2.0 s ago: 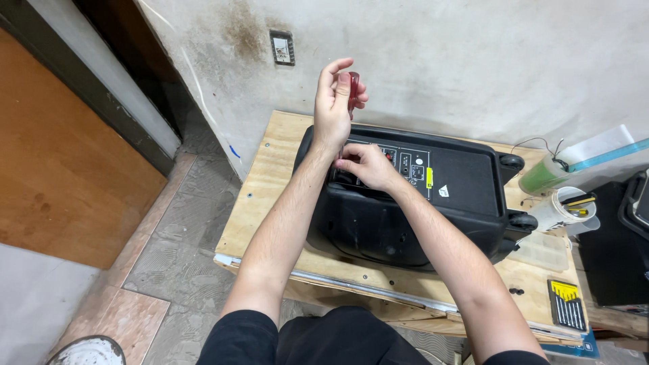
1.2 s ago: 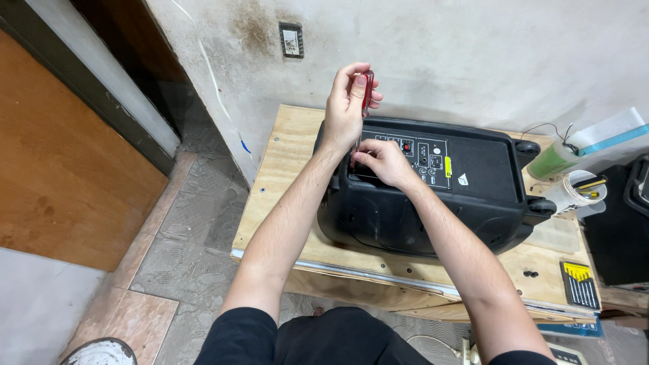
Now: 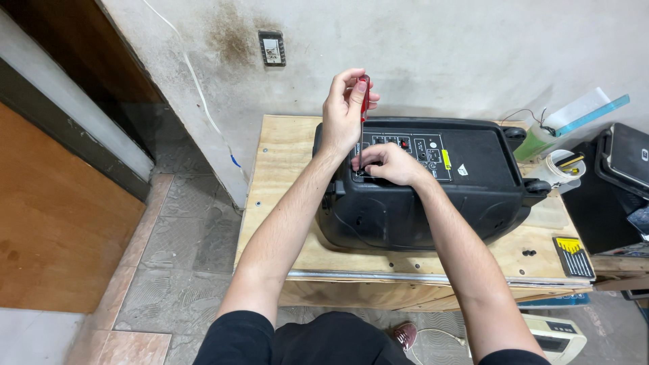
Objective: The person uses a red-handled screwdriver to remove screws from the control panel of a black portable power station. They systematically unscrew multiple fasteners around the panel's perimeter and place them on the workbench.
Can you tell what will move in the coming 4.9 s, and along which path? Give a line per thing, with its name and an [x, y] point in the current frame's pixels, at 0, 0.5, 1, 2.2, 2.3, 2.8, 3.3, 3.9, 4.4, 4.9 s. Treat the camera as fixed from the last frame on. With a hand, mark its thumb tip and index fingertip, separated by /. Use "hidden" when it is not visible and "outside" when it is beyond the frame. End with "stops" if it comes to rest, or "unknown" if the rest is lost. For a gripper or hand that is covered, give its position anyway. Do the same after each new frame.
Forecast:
red-handled screwdriver: [363, 117] [360, 114] [358, 115] [349, 115] [348, 115] [333, 114] [316, 119] [316, 119] [323, 117] [366, 118]
left hand: [360, 82]/[364, 74] [357, 81]/[360, 72] [353, 80]/[357, 70] [338, 82]/[340, 72] [336, 80]/[338, 69] [311, 76]/[312, 71] [286, 85]/[285, 84] [285, 85]/[284, 83] [296, 82]/[296, 76] [380, 94]/[376, 77]

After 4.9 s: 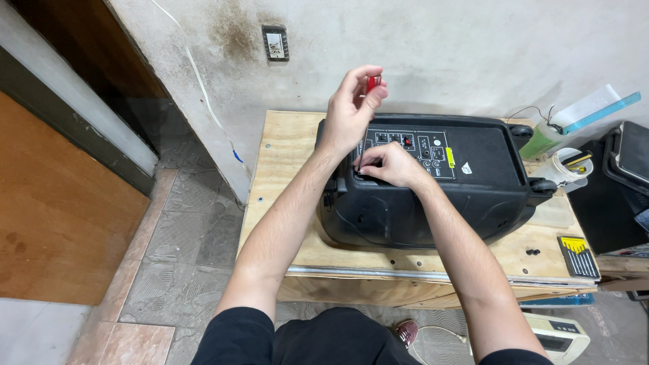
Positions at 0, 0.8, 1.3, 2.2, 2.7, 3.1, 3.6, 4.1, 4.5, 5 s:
left hand: [384, 90]/[380, 72] [371, 88]/[387, 79] [374, 91]/[392, 82] [374, 95]/[384, 88] [371, 92]/[384, 80] [386, 98]/[379, 86] [371, 93]/[386, 80] [385, 102]/[381, 90] [384, 105]/[375, 92] [382, 106]/[378, 88]

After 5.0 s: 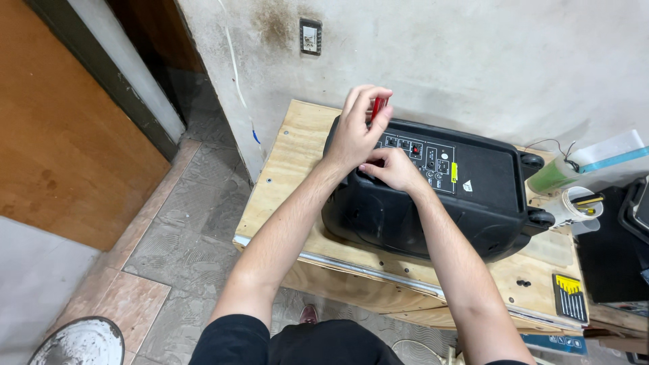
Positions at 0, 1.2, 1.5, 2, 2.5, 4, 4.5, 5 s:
red-handled screwdriver: [375, 114] [372, 127] [384, 126] [368, 126] [364, 132] [388, 115] [407, 130] [406, 136]
left hand: [389, 107]/[388, 91] [376, 151]/[377, 158] [377, 157]/[379, 159] [372, 160]/[372, 169] [369, 159]/[368, 169] [380, 161]/[378, 167] [402, 164]/[399, 167] [399, 169]/[396, 166]
right hand: [359, 170]/[359, 165] [374, 114]/[374, 94] [376, 103]/[399, 104] [360, 113]/[370, 96] [366, 85]/[370, 109] [387, 83]/[393, 108] [415, 90]/[424, 108] [419, 103]/[425, 121]

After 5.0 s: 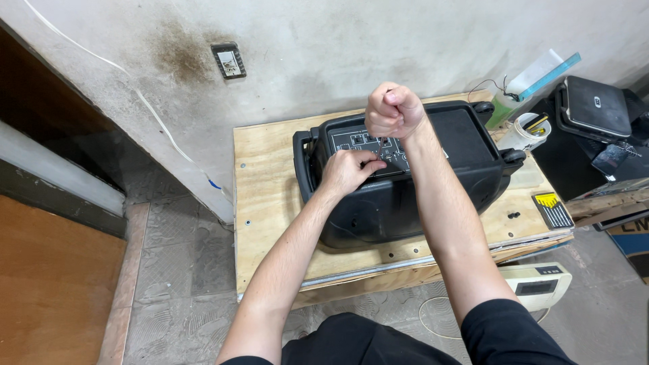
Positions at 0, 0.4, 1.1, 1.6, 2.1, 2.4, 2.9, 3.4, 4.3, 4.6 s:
red-handled screwdriver: [384, 134] [384, 133] [384, 131] [383, 123] [388, 121] [391, 120] [386, 129] [384, 132] [385, 123] [385, 125]
right hand: [386, 99]/[396, 113] [375, 76]/[368, 104] [371, 92]/[377, 117] [374, 81]/[373, 108] [398, 76]/[381, 108] [386, 88]/[387, 115] [380, 91]/[372, 112] [388, 92]/[372, 116] [379, 97]/[382, 125] [393, 94]/[378, 121]

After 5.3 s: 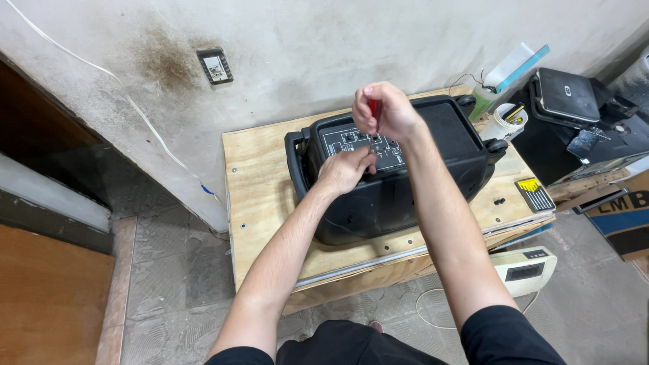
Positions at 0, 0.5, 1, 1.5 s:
red-handled screwdriver: [374, 124] [368, 125] [423, 108] [418, 103]
left hand: [372, 156]/[372, 166] [374, 159]/[370, 167] [413, 145]/[411, 150] [411, 146]/[407, 148]
right hand: [364, 88]/[368, 114] [360, 91]/[364, 121] [430, 63]/[429, 88] [418, 63]/[420, 89]

